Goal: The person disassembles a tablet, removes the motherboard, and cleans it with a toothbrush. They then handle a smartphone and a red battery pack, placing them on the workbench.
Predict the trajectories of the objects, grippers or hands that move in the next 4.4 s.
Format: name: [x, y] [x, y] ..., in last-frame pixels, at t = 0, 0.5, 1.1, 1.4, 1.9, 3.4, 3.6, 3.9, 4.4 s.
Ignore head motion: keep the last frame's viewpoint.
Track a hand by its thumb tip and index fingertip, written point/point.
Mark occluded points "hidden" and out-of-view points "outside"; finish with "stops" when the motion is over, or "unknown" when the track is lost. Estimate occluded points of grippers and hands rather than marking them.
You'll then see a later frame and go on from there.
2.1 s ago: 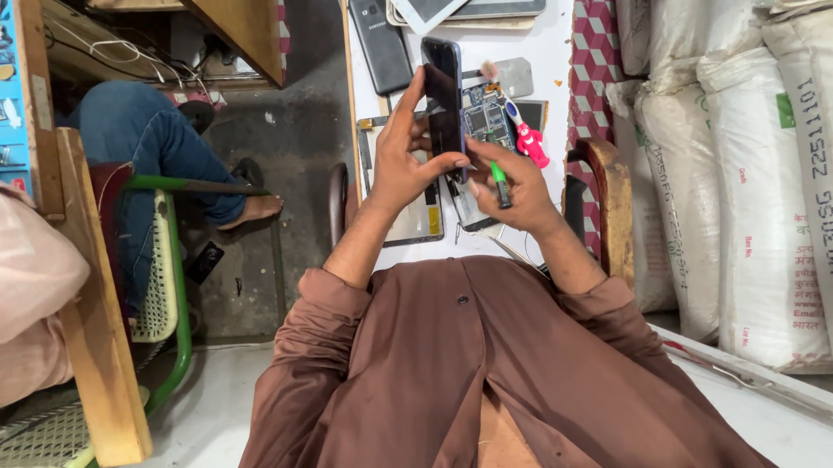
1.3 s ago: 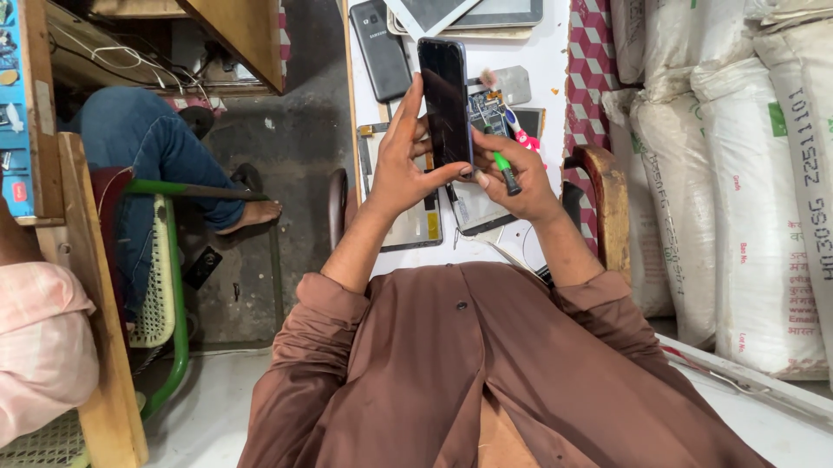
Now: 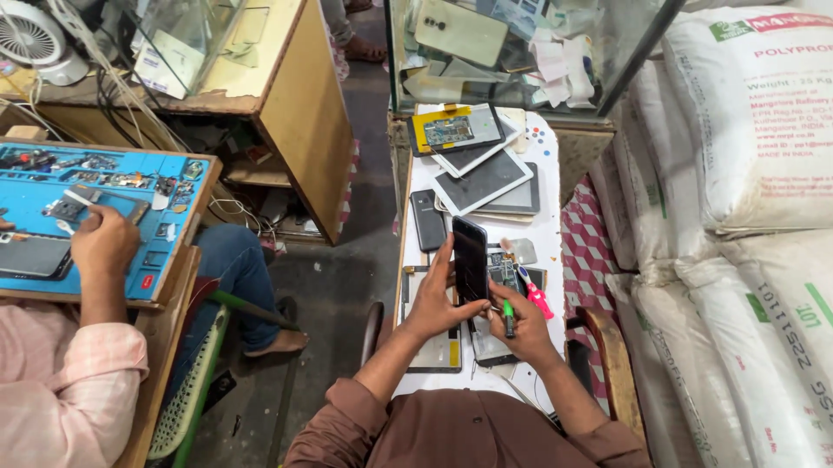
black smartphone with red battery: [470, 264] [456, 266] [457, 260] [456, 260] [453, 254] [461, 244] [460, 247] [464, 246] [480, 256]
blue phone back cover: hidden [460, 260] [462, 257] [460, 257] [457, 252] [465, 242] [464, 244] [467, 244] [486, 255]
left hand: [487, 304]/[449, 232] [480, 304]/[433, 232] [481, 304]/[438, 231] [482, 305]/[436, 231] [473, 293]/[437, 226] [476, 274]/[457, 223] [476, 275]/[459, 224] [479, 275]/[460, 222] [489, 275]/[471, 225]
right hand: [490, 315]/[489, 281] [483, 313]/[483, 284] [482, 316]/[482, 283] [483, 319]/[481, 284] [484, 319]/[478, 288] [488, 290]/[491, 271] [490, 289]/[492, 271] [488, 288]/[492, 271] [497, 290]/[500, 273]

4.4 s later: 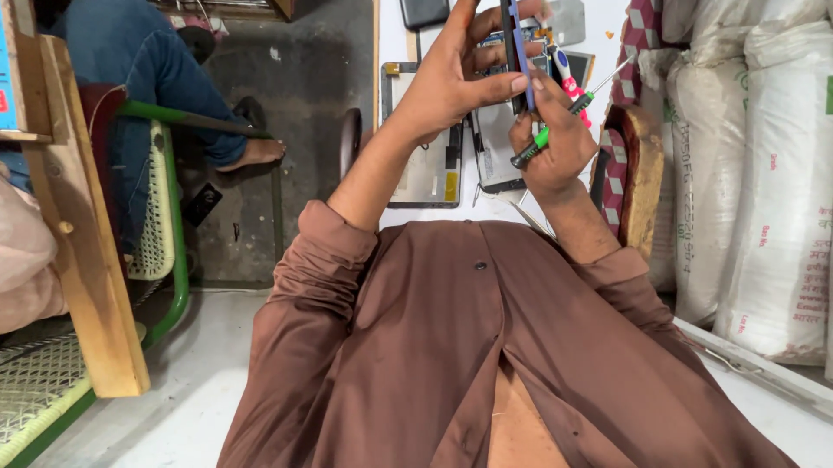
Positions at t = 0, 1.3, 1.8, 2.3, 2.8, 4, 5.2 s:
black smartphone with red battery: [510, 49] [486, 36] [478, 49] [476, 55] [474, 78] [521, 70] [537, 62]
blue phone back cover: [521, 47] [495, 30] [488, 40] [490, 47] [489, 62] [547, 36] [575, 68]
green and black screwdriver: [549, 131] [549, 125] [547, 135] [553, 137] [552, 152] [593, 154] [605, 151]
left hand: [521, 84]/outside [509, 89]/outside [504, 96]/[510, 30] [498, 104]/[515, 40] [482, 117]/[516, 56] [521, 108]/[530, 80] [535, 100]/[547, 66]
right hand: [528, 106]/[540, 81] [521, 107]/[533, 77] [521, 110]/[529, 89] [526, 111]/[534, 94] [533, 119]/[536, 109] [585, 120]/[586, 105] [583, 116]/[578, 98]

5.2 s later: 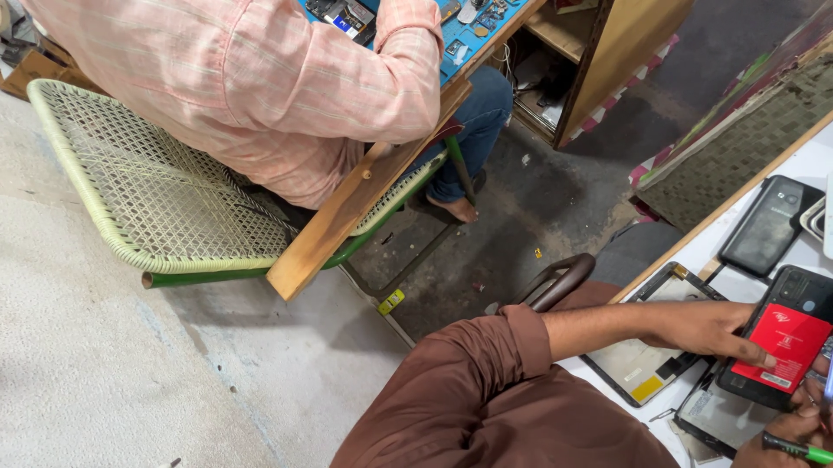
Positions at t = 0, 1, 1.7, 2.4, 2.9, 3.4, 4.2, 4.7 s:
black smartphone with red battery: [785, 337] [769, 330] [753, 310] [751, 297] stops
blue phone back cover: [829, 371] outside outside outside outside outside stops
green and black screwdriver: [807, 454] [824, 448] outside outside outside outside outside outside
left hand: [766, 361]/[787, 346] [752, 357]/[775, 342] [757, 324]/[782, 315] [759, 296]/[784, 295] [764, 299]/[788, 298] [768, 307]/[789, 301] stops
right hand: [808, 409]/[804, 391] [821, 403]/outside outside outside outside [812, 389]/outside [815, 415]/outside [816, 428]/outside

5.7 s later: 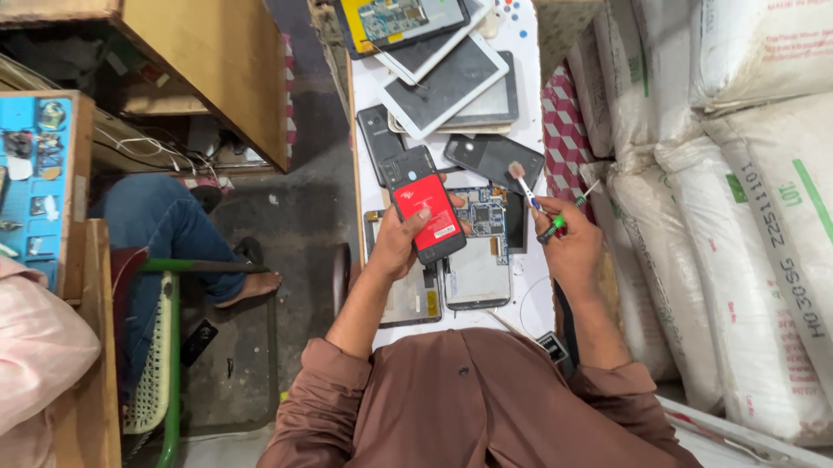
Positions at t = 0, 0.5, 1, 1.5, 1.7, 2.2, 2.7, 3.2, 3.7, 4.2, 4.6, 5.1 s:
black smartphone with red battery: [423, 205] [420, 209] [425, 212] [418, 211] [423, 208] [420, 234] [409, 215] [410, 214] [413, 219] [431, 236] [443, 231] [460, 238]
green and black screwdriver: [560, 221] [537, 199] [554, 245] [535, 233] [528, 236] [547, 243] [570, 226] [564, 234] [519, 268] [547, 239] [523, 259] [523, 269]
pink and white toothbrush: [535, 204] [515, 179] [534, 226] [522, 212] [519, 215] [520, 220] [520, 212] stops
left hand: [430, 206]/[441, 179] [426, 209]/[438, 181] [387, 201]/[445, 195] [369, 196]/[442, 193] [376, 191]/[444, 191] [369, 218]/[444, 209] [363, 207]/[431, 200] [365, 202]/[431, 196] [366, 209]/[435, 202] [390, 216]/[448, 216] [416, 212]/[445, 211] [459, 272]/[469, 234]
right hand: [536, 216]/[541, 201] [518, 193]/[515, 178] [537, 240]/[536, 216] [529, 246]/[513, 217] [525, 241]/[508, 224] [524, 232]/[523, 216] [544, 219]/[547, 203] [535, 223]/[543, 210] [515, 273]/[493, 235] [559, 243]/[537, 207] [485, 261]/[497, 221] [491, 271]/[492, 240]

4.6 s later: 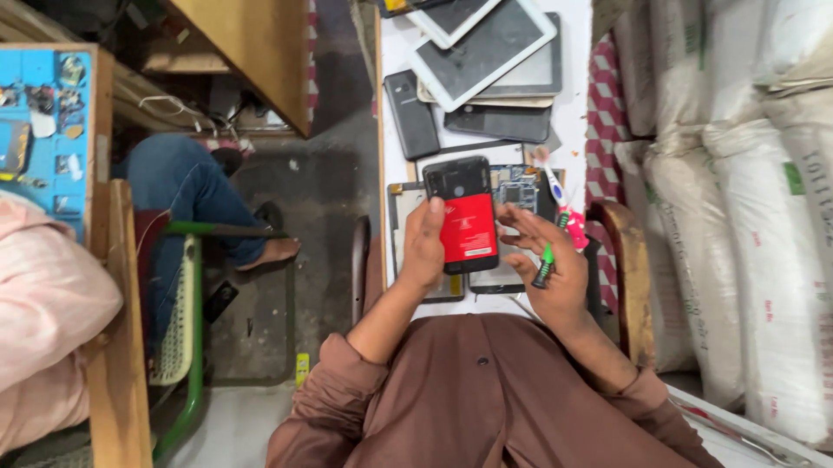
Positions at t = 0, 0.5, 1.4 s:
black smartphone with red battery: [462, 216] [479, 224] [448, 234]
green and black screwdriver: [549, 252] [545, 260] [503, 281]
left hand: [434, 195]/[464, 195] [477, 261]/[490, 221] [410, 213]/[476, 214]
right hand: [507, 252]/[523, 210] [510, 260]/[514, 228] [466, 290]/[461, 265]

